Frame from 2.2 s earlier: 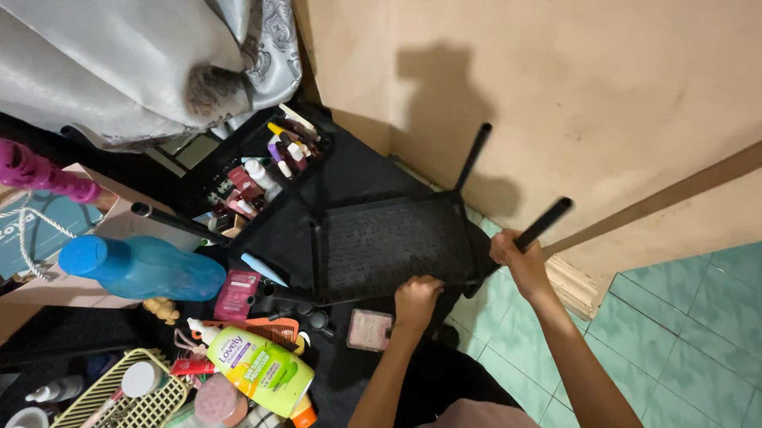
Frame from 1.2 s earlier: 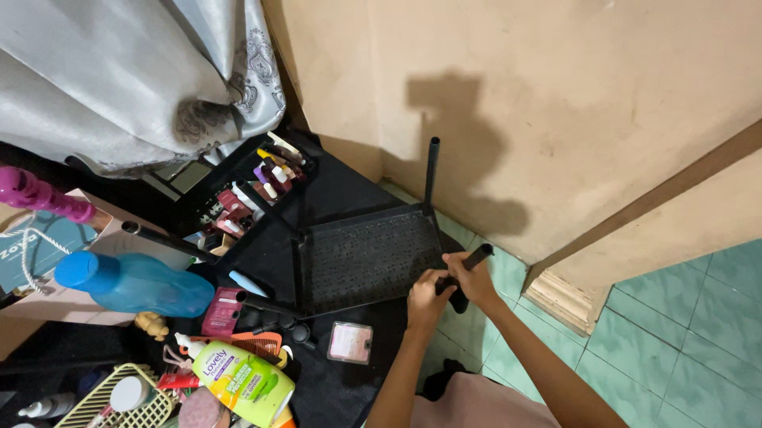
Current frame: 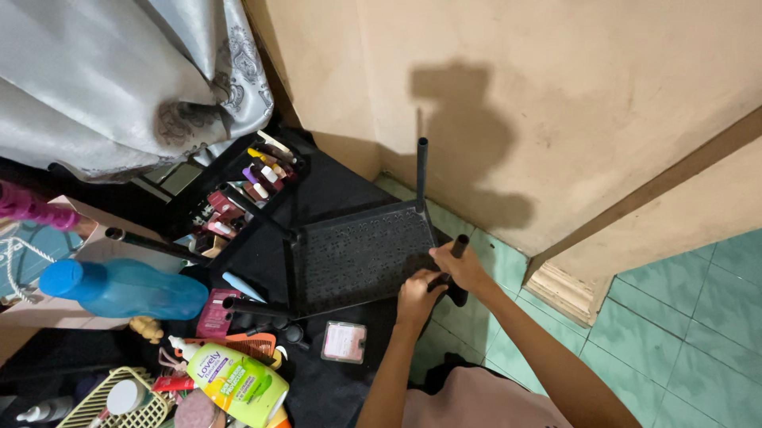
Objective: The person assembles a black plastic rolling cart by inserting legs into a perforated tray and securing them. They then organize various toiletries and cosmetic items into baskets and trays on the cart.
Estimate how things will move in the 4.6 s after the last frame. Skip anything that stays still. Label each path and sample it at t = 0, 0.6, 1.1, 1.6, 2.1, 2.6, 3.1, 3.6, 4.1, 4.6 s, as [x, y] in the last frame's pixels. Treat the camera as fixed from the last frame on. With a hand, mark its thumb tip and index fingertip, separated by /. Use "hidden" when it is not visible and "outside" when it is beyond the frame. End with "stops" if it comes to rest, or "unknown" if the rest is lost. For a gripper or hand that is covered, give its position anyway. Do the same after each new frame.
left hand: [445, 287]/[442, 273] [441, 286]/[439, 273] [445, 286]/[442, 272] [442, 284]/[440, 273] [445, 286]/[439, 272] [437, 285]/[436, 276] [438, 286]/[435, 272] [438, 288]/[435, 275] [438, 290]/[434, 279] [280, 315]/[248, 316]
right hand: [434, 250]/[453, 266] [436, 247]/[443, 271] [427, 261]/[447, 277] [438, 251]/[445, 274] [425, 268]/[431, 281] [432, 253]/[437, 272] [421, 259]/[436, 275] [422, 261]/[438, 277] [422, 260]/[437, 277] [434, 269]/[441, 280]

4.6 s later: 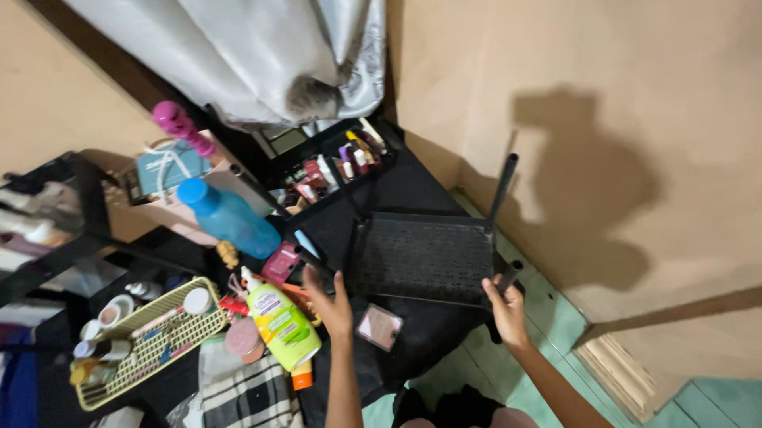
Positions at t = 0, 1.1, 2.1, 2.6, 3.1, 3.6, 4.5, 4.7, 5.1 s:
black perforated tray with legs: [423, 259] [482, 244] [412, 266] [414, 267] [404, 261] stops
black plastic leg tube: [505, 283] [643, 267] [524, 230] [526, 232] [531, 221] [552, 229] [543, 224] stops
left hand: [336, 274]/[310, 265] [346, 320]/[336, 293] [358, 339]/[353, 328] [360, 338]/[356, 330] [356, 343]/[353, 335] [350, 347]/[346, 329] [309, 324]/[311, 318] [317, 337]/[318, 332] [307, 423]/[306, 415]
right hand: [485, 279]/[489, 291] [594, 254]/[596, 276] [489, 236]/[501, 250] [493, 231]/[500, 252] [484, 217]/[492, 237] [487, 219]/[490, 236] [410, 258]/[411, 249] [377, 271]/[377, 263] [350, 369]/[375, 369]

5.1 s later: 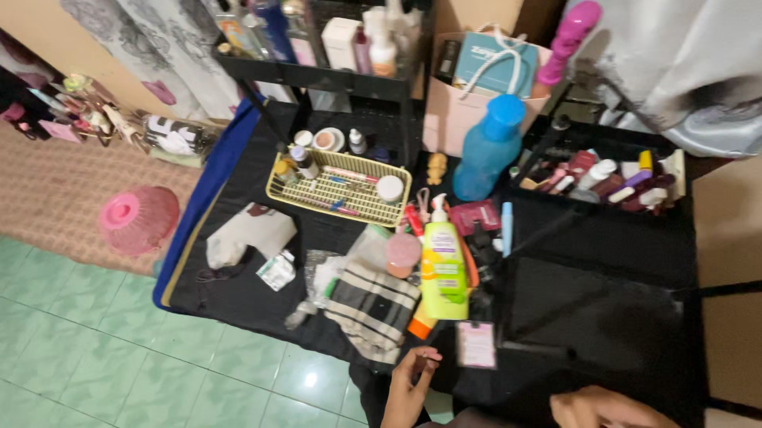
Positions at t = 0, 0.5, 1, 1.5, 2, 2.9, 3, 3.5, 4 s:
translucent drawstring bag with green frog: [370, 250] [370, 250] [361, 246] [351, 228] [351, 211] [303, 252] stops
left hand: [433, 360]/[434, 353] [335, 289]/[323, 262] [347, 317]/[354, 293] [346, 300]/[349, 277] [335, 259]/[306, 236] [322, 278]/[323, 254] [313, 278]/[321, 263] [299, 274]/[321, 255] [347, 251]/[345, 230]
right hand: [606, 425]/outside [369, 265]/[376, 240] [355, 232]/[365, 220] [376, 200]/[380, 203] [407, 196]/[403, 191] [334, 293]/[332, 274] [347, 273]/[355, 253] [387, 238]/[388, 231] [385, 240]/[388, 224]

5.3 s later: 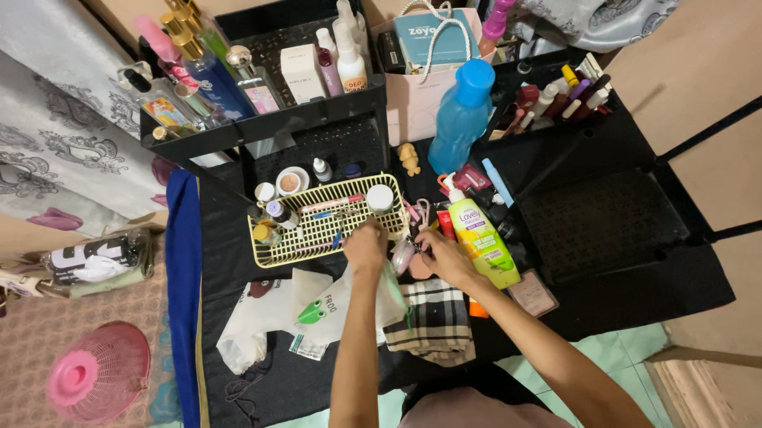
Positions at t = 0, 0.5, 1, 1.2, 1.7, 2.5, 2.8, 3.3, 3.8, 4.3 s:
translucent drawstring bag with green frog: [343, 304] [366, 311] [385, 326] [421, 320] [416, 319] [311, 332] [199, 374] stops
white drawstring bag with brown bear: [255, 317] [255, 317] [255, 317] [255, 317] [255, 317] [232, 316] [198, 275] [299, 306] [370, 330] [376, 334]
left hand: [383, 229]/[376, 230] [430, 249]/[429, 233] [450, 258]/[437, 240] [440, 305]/[419, 277] [343, 321]/[341, 315] [203, 321]/[200, 313] [154, 294]/[154, 288] [284, 360]/[279, 348] [282, 341]/[284, 335] [313, 353]/[304, 354]
right hand: [422, 257]/[420, 239] [417, 278]/[414, 266] [430, 307]/[425, 294] [484, 275]/[475, 258] [495, 256]/[486, 247] [414, 277]/[433, 259] [284, 310]/[304, 263] [367, 256]/[358, 245] [427, 286]/[422, 261] [414, 275]/[413, 266]

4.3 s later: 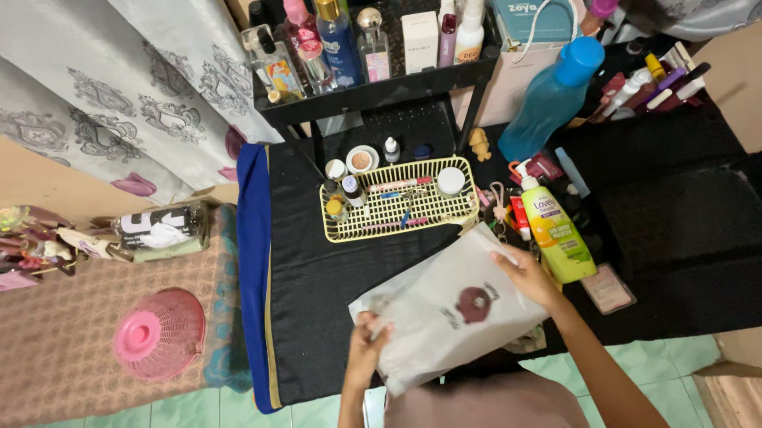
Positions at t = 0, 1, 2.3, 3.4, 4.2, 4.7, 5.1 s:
translucent drawstring bag with green frog: [393, 296] [348, 296] [232, 262] [328, 303] stops
white drawstring bag with brown bear: [461, 311] [403, 318] [287, 302] stops
small white and teal packet: [376, 320] [376, 320] [376, 320] [410, 288] [359, 216] stops
small cosmetic jar: [450, 183] [450, 183] [450, 183] [450, 183] [448, 185] [438, 224] [437, 241]
round white jar lid: [451, 180] [451, 180] [451, 180] [451, 180] [447, 181] [441, 214] [440, 233]
left hand: [391, 325]/[380, 325] [333, 339]/[318, 329] [314, 294]/[300, 274] [407, 293]/[406, 281] [344, 222]/[329, 218] [449, 233]/[421, 196] [448, 252]/[420, 212]
right hand: [493, 259]/[489, 250] [447, 267]/[453, 257] [311, 331]/[307, 296] [416, 293]/[410, 269] [437, 191]/[449, 166] [424, 224]/[435, 199] [422, 248]/[430, 213]

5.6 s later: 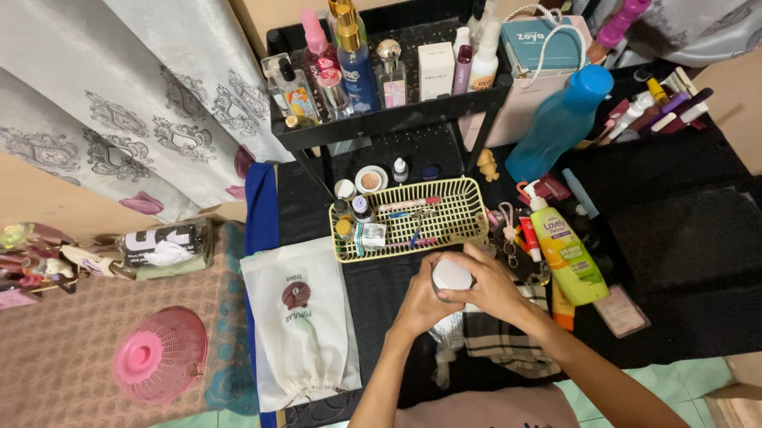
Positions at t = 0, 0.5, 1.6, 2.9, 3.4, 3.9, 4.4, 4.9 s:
small cosmetic jar: [450, 279] [448, 302] [424, 324] [370, 291] stops
round white jar lid: [452, 275] [452, 296] [428, 318] [404, 286] stops
clear plastic bag of cotton swabs: [448, 332] [448, 332] [448, 332] [448, 332] [446, 315] [447, 299] [511, 293] [539, 267]
left hand: [465, 303]/[443, 255] [467, 320]/[428, 270] [449, 337]/[417, 303] [379, 314]/[352, 305] [446, 342]/[441, 338] [427, 326]/[426, 327] [453, 313]/[458, 301] [464, 318]/[439, 291]
right hand: [441, 295]/[445, 256] [443, 305]/[453, 286] [427, 341]/[413, 305] [430, 304]/[425, 285] [486, 324]/[486, 308] [488, 321]/[491, 288] [534, 296]/[531, 279] [564, 279]/[563, 263]

